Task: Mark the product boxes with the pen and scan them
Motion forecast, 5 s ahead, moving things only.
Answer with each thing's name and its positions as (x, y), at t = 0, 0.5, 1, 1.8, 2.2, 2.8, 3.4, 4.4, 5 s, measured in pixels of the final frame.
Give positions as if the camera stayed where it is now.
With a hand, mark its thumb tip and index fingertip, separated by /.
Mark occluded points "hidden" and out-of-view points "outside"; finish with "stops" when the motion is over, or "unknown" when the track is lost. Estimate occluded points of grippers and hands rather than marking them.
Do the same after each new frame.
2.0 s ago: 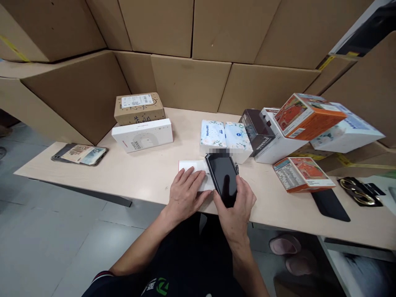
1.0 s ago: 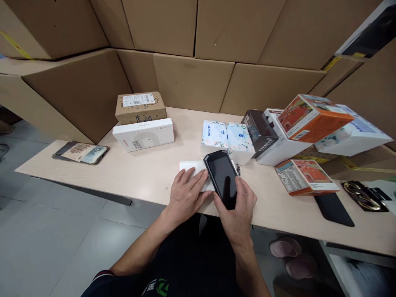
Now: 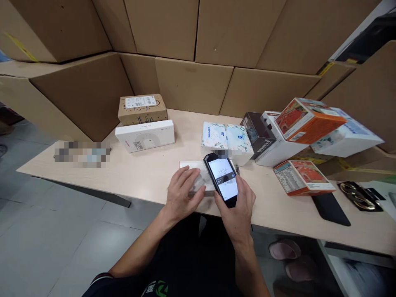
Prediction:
black handheld scanner: (223, 177) (272, 199) (277, 199) (277, 199) (282, 200) stops
white power bank box: (204, 176) (210, 177) (202, 175) (145, 144) stops
pen: (238, 169) (238, 169) (238, 169) (238, 169) (240, 183) (243, 183) (240, 174) stops
white and blue tissue pack: (215, 138) (215, 138) (215, 138) (215, 138) (215, 138) (208, 146) (204, 170) (208, 175) (209, 177)
left hand: (202, 186)/(202, 168) (194, 180)/(185, 152) (184, 185)/(182, 160) (157, 159)/(158, 145) (221, 163)/(227, 145) (200, 159)/(201, 144) (186, 170)/(185, 160) (186, 171)/(186, 162) (190, 186)/(184, 165)
right hand: (216, 192)/(236, 175) (260, 210)/(291, 197) (269, 207)/(289, 197) (258, 202)/(266, 193) (242, 197)/(241, 191) (245, 198)/(242, 193) (216, 187)/(224, 172) (226, 191)/(228, 178) (220, 191)/(229, 181)

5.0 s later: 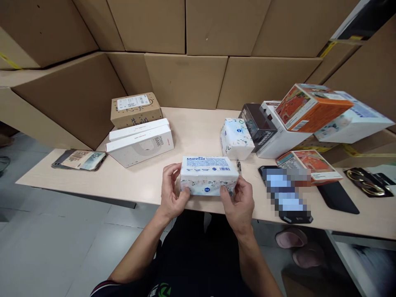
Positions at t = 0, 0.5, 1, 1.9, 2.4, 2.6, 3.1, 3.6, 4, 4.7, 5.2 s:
pen: (239, 167) (239, 167) (239, 168) (239, 169) (247, 177) (261, 186) (238, 177) (235, 176) (235, 176) (247, 188) (238, 184)
white and blue tissue pack: (209, 176) (208, 178) (209, 178) (206, 176) (208, 177) (207, 178) (205, 177) (204, 177) (205, 177) (206, 168) (206, 168)
left hand: (190, 187)/(182, 165) (194, 194)/(199, 184) (214, 195)/(215, 178) (222, 194)/(220, 177) (220, 193)/(219, 178) (220, 192)/(219, 178) (220, 191)/(219, 176) (219, 191)/(217, 175) (220, 192)/(217, 176) (221, 176)/(217, 164) (222, 198)/(226, 196)
right hand: (221, 188)/(230, 177) (239, 178)/(245, 170) unknown

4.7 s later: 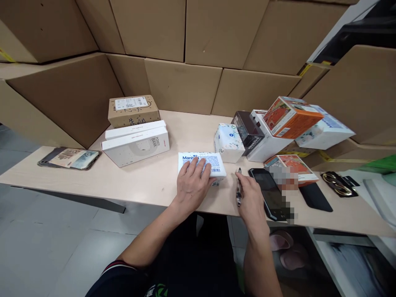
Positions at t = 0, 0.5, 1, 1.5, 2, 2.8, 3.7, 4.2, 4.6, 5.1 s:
black handheld scanner: (270, 193) (266, 186) (264, 190) (241, 176) (230, 175) (230, 175) (269, 190) (270, 192) (268, 189) (272, 190)
pen: (239, 187) (227, 185) stops
white and blue tissue pack: (202, 167) (201, 167) (201, 167) (201, 167) (201, 167) (201, 167) (202, 168) (179, 170) (142, 162) (140, 152)
left hand: (215, 176)/(211, 165) (216, 197)/(219, 195) (216, 198)/(218, 196) (224, 201)/(225, 176) (224, 200)/(218, 170) (221, 201)/(218, 172) (218, 184)/(222, 174) (198, 184)/(204, 173) (159, 170)/(168, 160) (174, 163)/(181, 151)
right hand: (241, 185)/(235, 173) (249, 190)/(256, 177) (256, 198)/(276, 185) (231, 193)/(254, 177) (222, 193)/(243, 176) (222, 195)/(241, 176) (255, 200)/(281, 189) (263, 201)/(279, 189) (260, 196)/(275, 186) (237, 169)/(255, 153)

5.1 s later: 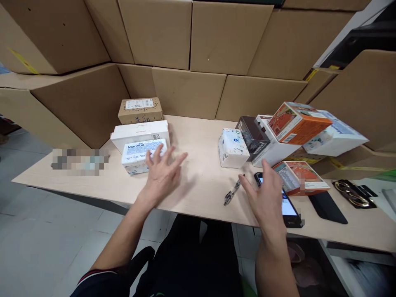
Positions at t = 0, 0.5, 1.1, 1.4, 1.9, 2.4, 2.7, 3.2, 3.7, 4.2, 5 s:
pen: (233, 191) (233, 191) (233, 191) (233, 191) (233, 191) (233, 191) (233, 191) (233, 191) (231, 189) (261, 171) (224, 159)
white and blue tissue pack: (233, 147) (230, 145) (204, 165) (204, 164) (208, 168) (208, 172) (207, 166) (202, 168) (205, 169) (211, 172) (207, 172)
left hand: (178, 166)/(185, 155) (200, 183)/(204, 177) (181, 179)/(189, 159) (183, 179)/(191, 162) (188, 178)/(187, 178) (188, 173)/(183, 172) (188, 180)/(181, 165) (191, 178)/(190, 165) (196, 179)/(197, 168) (202, 185)/(206, 174) (201, 185)/(204, 173)
right hand: (242, 175)/(261, 158) (226, 154)/(237, 148) (219, 174)/(217, 155) (214, 174)/(211, 157) (226, 165)/(224, 154) (223, 166)/(225, 154) (227, 166)/(231, 149) (230, 165)/(228, 154) (240, 191)/(232, 188) (242, 165)/(235, 162) (211, 160)/(210, 168)

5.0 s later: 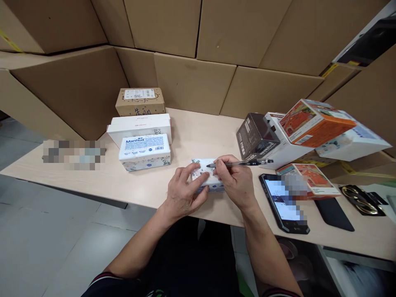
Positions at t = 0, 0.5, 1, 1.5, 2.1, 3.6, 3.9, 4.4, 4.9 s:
black handheld scanner: (283, 202) (283, 202) (283, 202) (283, 202) (284, 203) (235, 186) stops
pen: (238, 163) (238, 163) (285, 183) (241, 199) (240, 196) stops
left hand: (205, 186)/(209, 174) (205, 186)/(209, 174) (204, 186)/(208, 175) (205, 185)/(209, 175) (204, 183)/(208, 173) (213, 193)/(216, 172) (213, 192)/(215, 171) (213, 195)/(217, 173) (211, 193)/(218, 173)
right hand: (218, 160)/(215, 169) (217, 160)/(215, 172) (253, 164)/(247, 160) (245, 187)/(234, 176) (267, 215)/(291, 201) (221, 197)/(249, 181) (220, 197)/(247, 181) (221, 196)/(249, 179) (222, 196)/(250, 178)

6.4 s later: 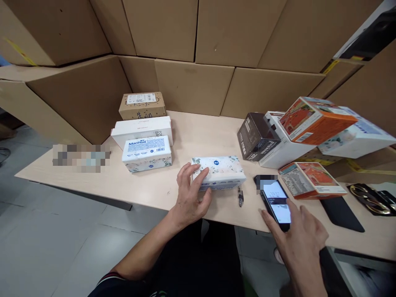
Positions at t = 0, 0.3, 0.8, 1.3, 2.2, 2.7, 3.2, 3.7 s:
white and blue tissue pack: (218, 172) (218, 172) (205, 146) (187, 133) stops
orange printed product box: (314, 120) (314, 120) (314, 120) (314, 120) (213, 167) (208, 168) (212, 178) (212, 171)
left hand: (207, 188)/(210, 170) (202, 187)/(209, 170) (200, 188)/(203, 171) (200, 187)/(206, 171) (195, 181)/(189, 162) (196, 180)/(191, 162) (194, 178)/(193, 166) (200, 184)/(196, 167)

